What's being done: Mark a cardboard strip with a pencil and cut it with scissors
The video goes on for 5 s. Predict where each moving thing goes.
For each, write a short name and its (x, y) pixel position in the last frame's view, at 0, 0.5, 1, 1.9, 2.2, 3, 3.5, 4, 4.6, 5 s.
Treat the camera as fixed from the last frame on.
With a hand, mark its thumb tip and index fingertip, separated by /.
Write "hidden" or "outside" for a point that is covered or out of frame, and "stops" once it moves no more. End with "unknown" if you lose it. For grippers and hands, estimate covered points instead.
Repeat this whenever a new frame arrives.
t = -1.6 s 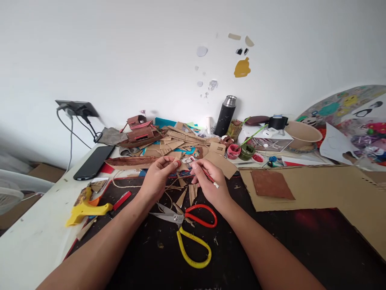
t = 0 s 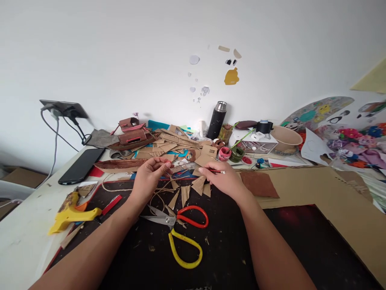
red pencil: (215, 170) (205, 181) (198, 187) (200, 184) (203, 177) (206, 178) stops
small tapered cardboard piece: (198, 172) hidden hidden hidden (185, 176) (184, 177) (185, 177) stops
small cardboard template strip: hidden hidden (157, 149) (177, 159) (181, 168) (178, 165) (179, 166) (184, 172) stops
left hand: (174, 162)/(169, 163) (144, 148)/(141, 146) (159, 149)/(158, 151) (179, 157)/(172, 160) (187, 172)/(178, 177) (176, 166)/(177, 159) (181, 165)/(181, 168) (188, 174)/(185, 179) (185, 177)/(185, 173) (186, 173)/(188, 169)
right hand: (200, 168)/(206, 179) (193, 171)/(198, 181) (187, 178)/(187, 182) (186, 175)/(185, 181) (187, 171)/(187, 177) (187, 170)/(188, 176) stops

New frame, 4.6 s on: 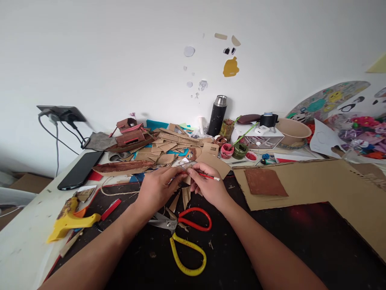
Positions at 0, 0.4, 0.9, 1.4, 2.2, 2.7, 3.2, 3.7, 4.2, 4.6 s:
red pencil: (207, 176) (208, 176) (204, 181) (205, 179) (207, 175) (203, 179) (218, 171) (211, 179) (209, 180) (205, 184)
small tapered cardboard piece: (186, 176) (187, 176) (182, 178) (183, 175) (184, 171) (182, 171) (176, 164) (176, 170) (178, 172) (179, 173)
small cardboard template strip: (185, 171) (185, 171) (183, 172) (182, 171) (181, 169) (179, 170) (173, 164) (174, 169) hidden hidden
left hand: (185, 177)/(185, 173) (186, 173)/(188, 169) (185, 168)/(181, 175) (187, 171)/(183, 175) (187, 172)/(185, 175) (186, 173)/(179, 175) (179, 165)/(169, 169) (186, 173)/(180, 173) (185, 177)/(182, 176) (183, 178)/(183, 178)
right hand: (187, 169)/(188, 175) (187, 169)/(187, 174) (181, 174)/(184, 182) (182, 174)/(187, 181) (184, 170)/(186, 176) (183, 174)/(186, 178) (200, 158)/(196, 170) (192, 166)/(187, 177) (189, 169)/(186, 181) (184, 173)/(185, 188)

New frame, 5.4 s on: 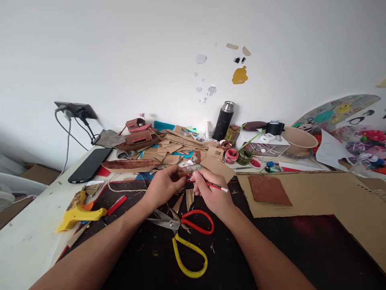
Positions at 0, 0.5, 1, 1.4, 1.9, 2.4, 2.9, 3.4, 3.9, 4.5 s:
red pencil: (212, 184) (210, 186) (212, 184) (212, 185) (210, 188) (209, 188) (206, 192) (213, 185) (212, 186) (208, 187)
small tapered cardboard piece: (184, 174) (184, 174) (184, 171) (184, 171) (185, 170) (185, 170) (185, 171) (182, 167) (184, 174) (184, 176)
left hand: (188, 178)/(186, 178) (188, 181)/(187, 180) (190, 174)/(184, 175) (190, 174)/(184, 175) (188, 172)/(181, 174) (188, 172)/(182, 174) (188, 172)/(182, 174) (186, 170)/(179, 171) (186, 179)/(185, 179) (186, 181)/(186, 181)
right hand: (195, 172)/(193, 186) (192, 175)/(190, 187) (195, 172)/(193, 184) (195, 172)/(193, 184) (193, 175)/(193, 187) (193, 175)/(193, 188) (189, 179)/(190, 192) (196, 173)/(193, 185) (194, 173)/(191, 186) (191, 177)/(191, 192)

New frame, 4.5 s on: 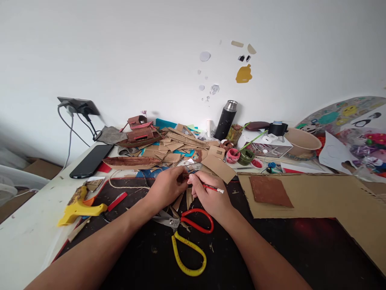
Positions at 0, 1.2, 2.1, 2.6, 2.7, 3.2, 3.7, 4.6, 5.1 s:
red pencil: (209, 186) (218, 181) (208, 181) (205, 184) (205, 184) (208, 184) (204, 187) (209, 195) (202, 200)
small tapered cardboard piece: (185, 175) (184, 168) (187, 165) (187, 168) (188, 168) (189, 172) (189, 174) (178, 161) (180, 164)
left hand: (187, 179)/(186, 180) (191, 173)/(184, 173) (188, 168)/(183, 169) (191, 171)/(184, 174) (191, 172)/(184, 175) (192, 177)/(187, 176) (192, 181)/(188, 179) (181, 162)/(178, 167) (186, 165)/(182, 170)
right hand: (192, 175)/(192, 190) (200, 167)/(195, 178) (192, 172)/(190, 177) (189, 175)/(186, 176) (189, 175)/(186, 177) (191, 177)/(193, 184) (189, 183)/(197, 189) (189, 178)/(189, 190) (184, 184)/(184, 194)

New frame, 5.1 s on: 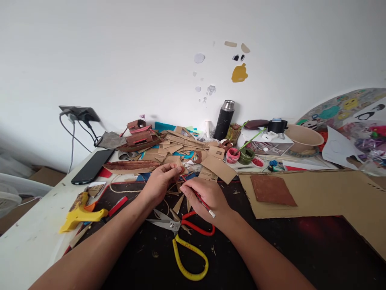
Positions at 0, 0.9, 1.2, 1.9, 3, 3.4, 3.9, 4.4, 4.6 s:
red pencil: (202, 202) (203, 199) (204, 198) (202, 199) (210, 183) (212, 184) (234, 169) (223, 177) (223, 180)
small tapered cardboard piece: (179, 166) (180, 165) (180, 165) (180, 164) (182, 165) (190, 168) (206, 166) (203, 184) (203, 184)
left hand: (185, 167)/(181, 172) (185, 168)/(182, 173) (186, 168)/(182, 173) (186, 169)/(182, 174) (187, 170)/(182, 172) (189, 172)/(189, 171) (188, 171)/(188, 171) (191, 176)/(192, 174) (193, 185)/(200, 180)
right hand: (183, 187)/(183, 196) (185, 184)/(190, 197) (186, 182)/(191, 196) (184, 185)/(188, 196) (193, 172)/(192, 177) (194, 172)/(194, 178) (212, 157)/(215, 173) (207, 167)/(214, 181) (206, 167)/(211, 180)

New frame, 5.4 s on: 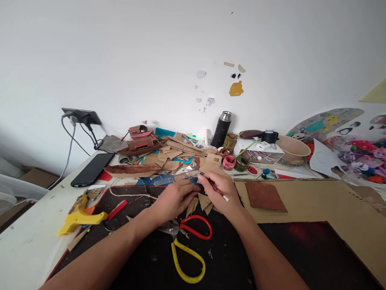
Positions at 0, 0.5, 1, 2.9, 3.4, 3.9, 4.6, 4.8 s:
red pencil: (217, 188) (213, 192) (210, 196) (208, 198) (205, 200) (204, 203) (201, 204) (201, 206)
long brown cardboard boat hull: (131, 169) (131, 169) (131, 169) (139, 165) (123, 164) (104, 163) (108, 167) (108, 167)
left hand: (196, 193)/(204, 194) (170, 158)/(167, 161) (161, 149)/(161, 150) (138, 172)/(137, 162) unknown
right hand: (200, 175)/(203, 187) (198, 179)/(204, 192) (196, 182)/(201, 194) (192, 185)/(197, 196) (190, 188)/(196, 199) (188, 189)/(193, 199) (187, 192)/(193, 203) (186, 193)/(192, 203)

